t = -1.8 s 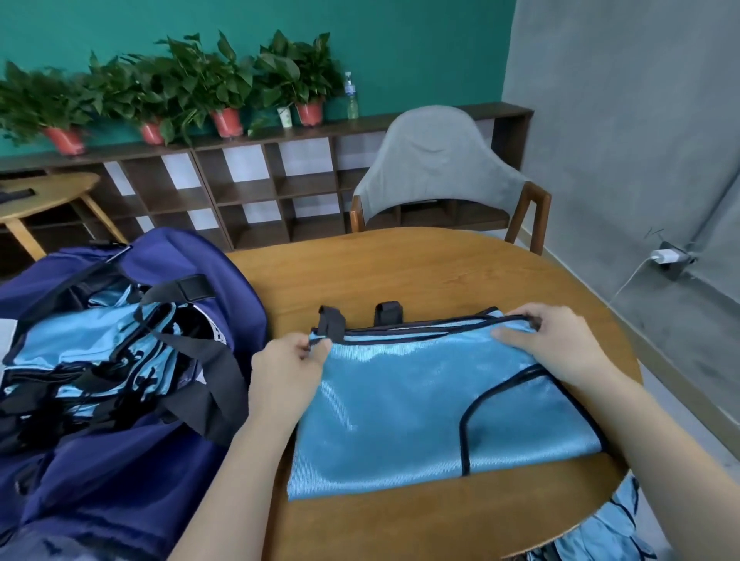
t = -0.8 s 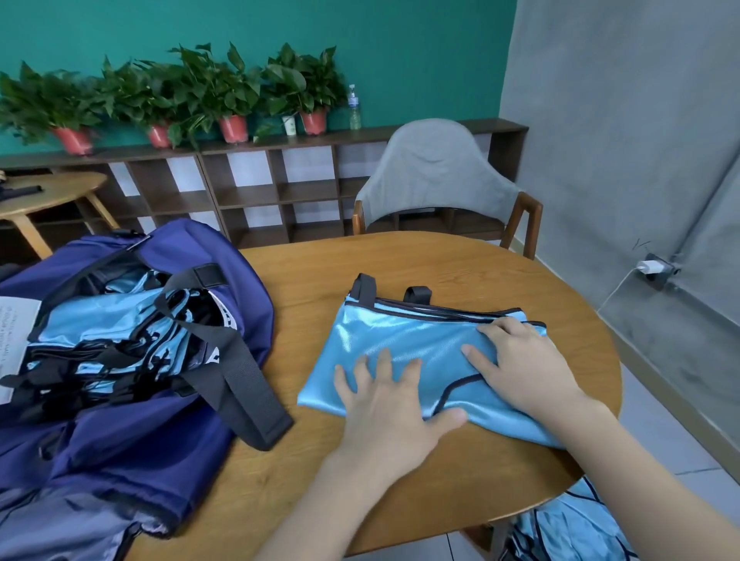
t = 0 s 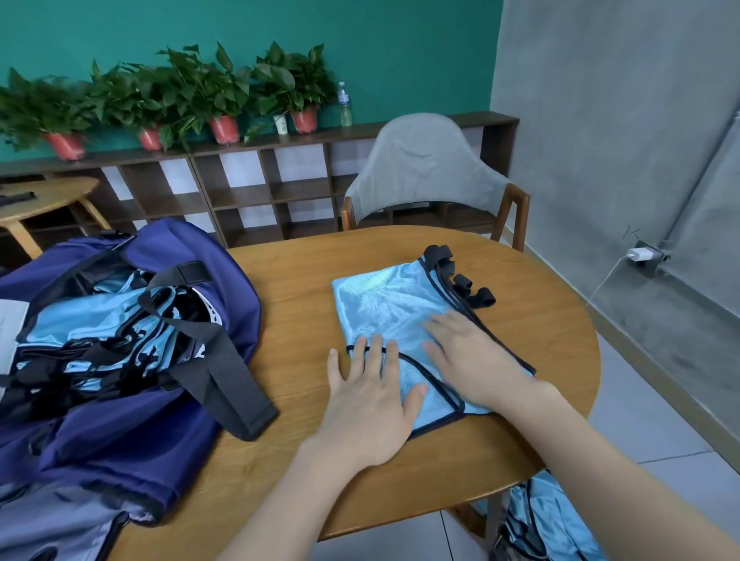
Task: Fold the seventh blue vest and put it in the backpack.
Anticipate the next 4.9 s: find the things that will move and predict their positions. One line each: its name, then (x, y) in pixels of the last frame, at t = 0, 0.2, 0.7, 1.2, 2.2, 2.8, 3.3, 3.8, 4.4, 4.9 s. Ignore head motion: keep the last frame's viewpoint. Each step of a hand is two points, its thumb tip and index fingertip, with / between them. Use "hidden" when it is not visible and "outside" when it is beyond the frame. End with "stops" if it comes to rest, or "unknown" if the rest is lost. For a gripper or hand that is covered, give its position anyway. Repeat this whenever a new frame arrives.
light blue vest with black trim: (414, 338) (416, 342) (412, 366) (415, 410) (414, 377) (412, 377) (404, 376) (407, 363) (410, 366) (412, 383)
left hand: (420, 379)/(392, 335) (424, 381)/(392, 336) (400, 426)/(399, 375) (397, 521)/(399, 500) (334, 333)/(344, 310) (351, 337)/(335, 314) (378, 383)/(388, 375) (427, 429)/(422, 433) (400, 443)/(394, 408) (382, 383)/(386, 373)
right hand: (430, 339)/(427, 316) (442, 329)/(448, 303) (481, 426)/(472, 389) (514, 494)/(502, 478) (445, 328)/(471, 339) (438, 325)/(468, 337) (417, 350)/(422, 338) (446, 366)/(445, 338) (419, 429)/(419, 426) (459, 393)/(460, 389)

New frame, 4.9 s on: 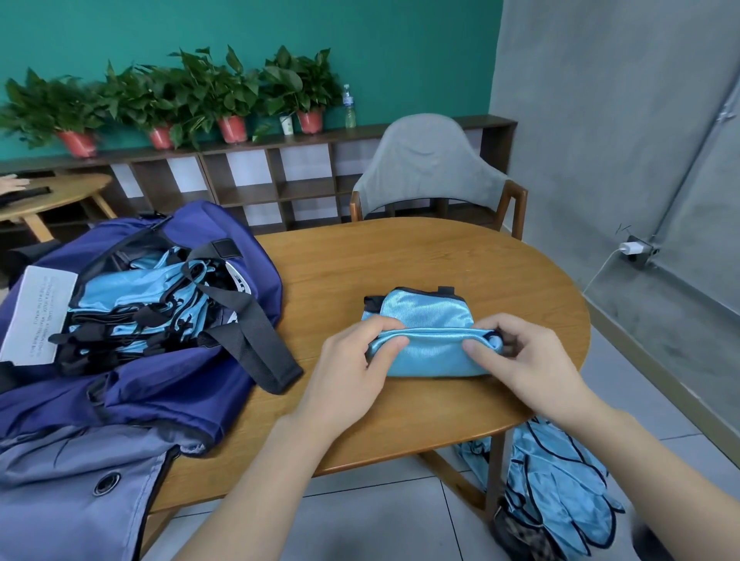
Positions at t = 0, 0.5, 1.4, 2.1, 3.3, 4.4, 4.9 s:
light blue vest with black trim: (425, 338) (428, 345) (417, 342) (416, 357) (243, 389) (115, 273) (145, 272)
left hand: (399, 337)/(402, 329) (395, 309)/(395, 298) (415, 341)/(392, 370) (396, 337)/(401, 319) (220, 404)/(217, 358) (89, 273)/(102, 255) (129, 270)/(121, 248)
right hand: (466, 346)/(467, 343) (450, 307)/(451, 309) (431, 336)/(455, 319) (438, 348)/(430, 317) (289, 375)/(276, 352) (130, 265)/(140, 253) (162, 255)/(207, 275)

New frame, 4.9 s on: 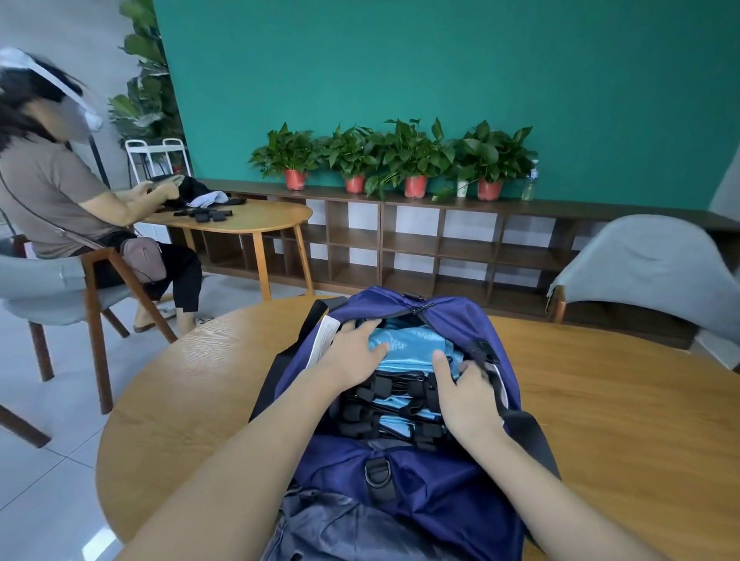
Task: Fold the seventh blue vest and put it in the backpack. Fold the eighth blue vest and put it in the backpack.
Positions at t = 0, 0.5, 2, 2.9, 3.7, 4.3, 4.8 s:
light blue vest with black trim: (407, 352) (396, 367) stops
purple backpack with grey flap: (395, 428) (408, 414) (477, 476) stops
left hand: (387, 341)/(377, 314) (387, 317)/(363, 294) outside/(699, 524) outside outside outside outside
right hand: (440, 349)/(455, 368) (446, 319)/(452, 334) outside outside outside outside outside

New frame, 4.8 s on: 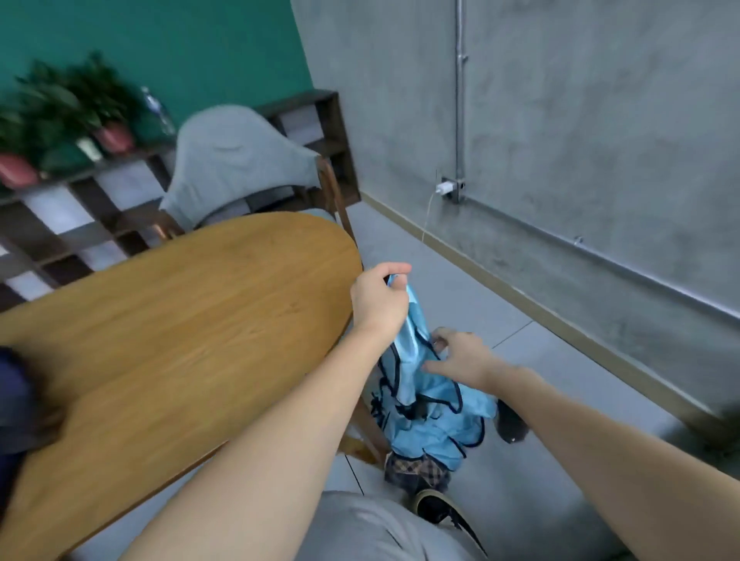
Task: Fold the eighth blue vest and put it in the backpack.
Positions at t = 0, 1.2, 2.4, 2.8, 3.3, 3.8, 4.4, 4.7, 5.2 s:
light blue vest with black trim: (414, 370) hidden outside (115, 304) (210, 293) (211, 327) (218, 334) (214, 325) (165, 318)

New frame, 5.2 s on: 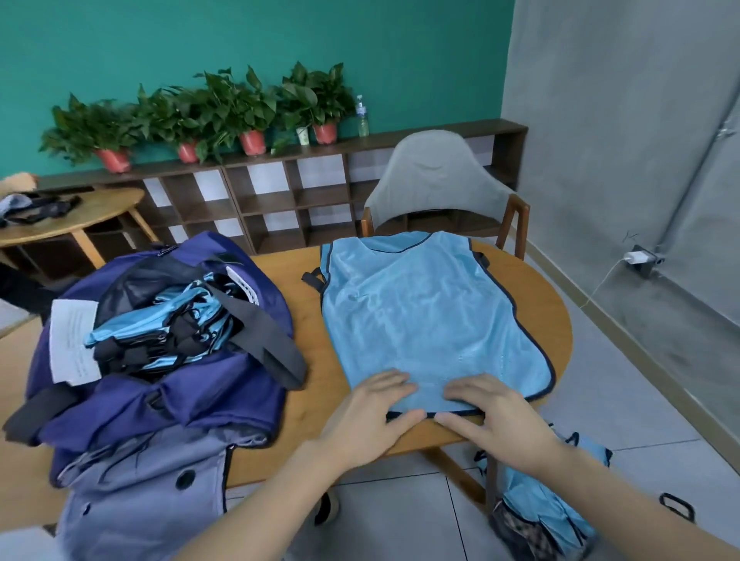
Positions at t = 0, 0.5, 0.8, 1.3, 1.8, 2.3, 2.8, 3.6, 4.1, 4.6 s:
light blue vest with black trim: (422, 322) (425, 342) (420, 317) (425, 264) (419, 300) (422, 302) (419, 299) (415, 288) (423, 265) (426, 230)
left hand: (424, 409)/(419, 385) (423, 430)/(416, 436) (366, 354)/(378, 339) (317, 181)/(332, 175) (369, 346)/(354, 359) (349, 346)/(365, 361) (406, 370)/(374, 362) (404, 343)/(389, 354) (341, 271)/(343, 266) (333, 216)/(315, 219)
right hand: (441, 417)/(441, 399) (464, 421)/(458, 418) (497, 353)/(492, 349) (527, 176)/(521, 170) (501, 346)/(505, 346) (475, 365)/(474, 348) (475, 342)/(475, 346) (476, 323)/(477, 325) (517, 292)/(516, 289) (545, 218)/(546, 218)

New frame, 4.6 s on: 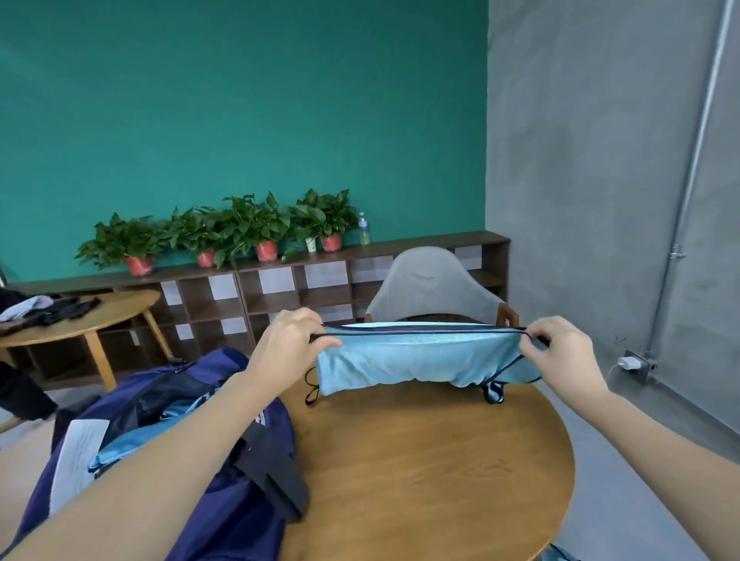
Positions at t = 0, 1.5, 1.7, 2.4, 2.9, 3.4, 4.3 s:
light blue vest with black trim: (422, 353) (412, 332) (410, 319) (430, 287) (440, 328) (432, 376) (421, 397)
left hand: (340, 343)/(324, 343) (300, 244)/(303, 245) (304, 211)/(295, 216) (193, 31)/outside (235, 134)/(206, 136) (240, 191)/(223, 169) (320, 301)/(312, 297)
right hand: (527, 342)/(527, 342) (547, 256)/(534, 248) (558, 219)/(553, 219) outside (612, 123)/(625, 119) (636, 155)/(626, 156) (510, 277)/(512, 283)

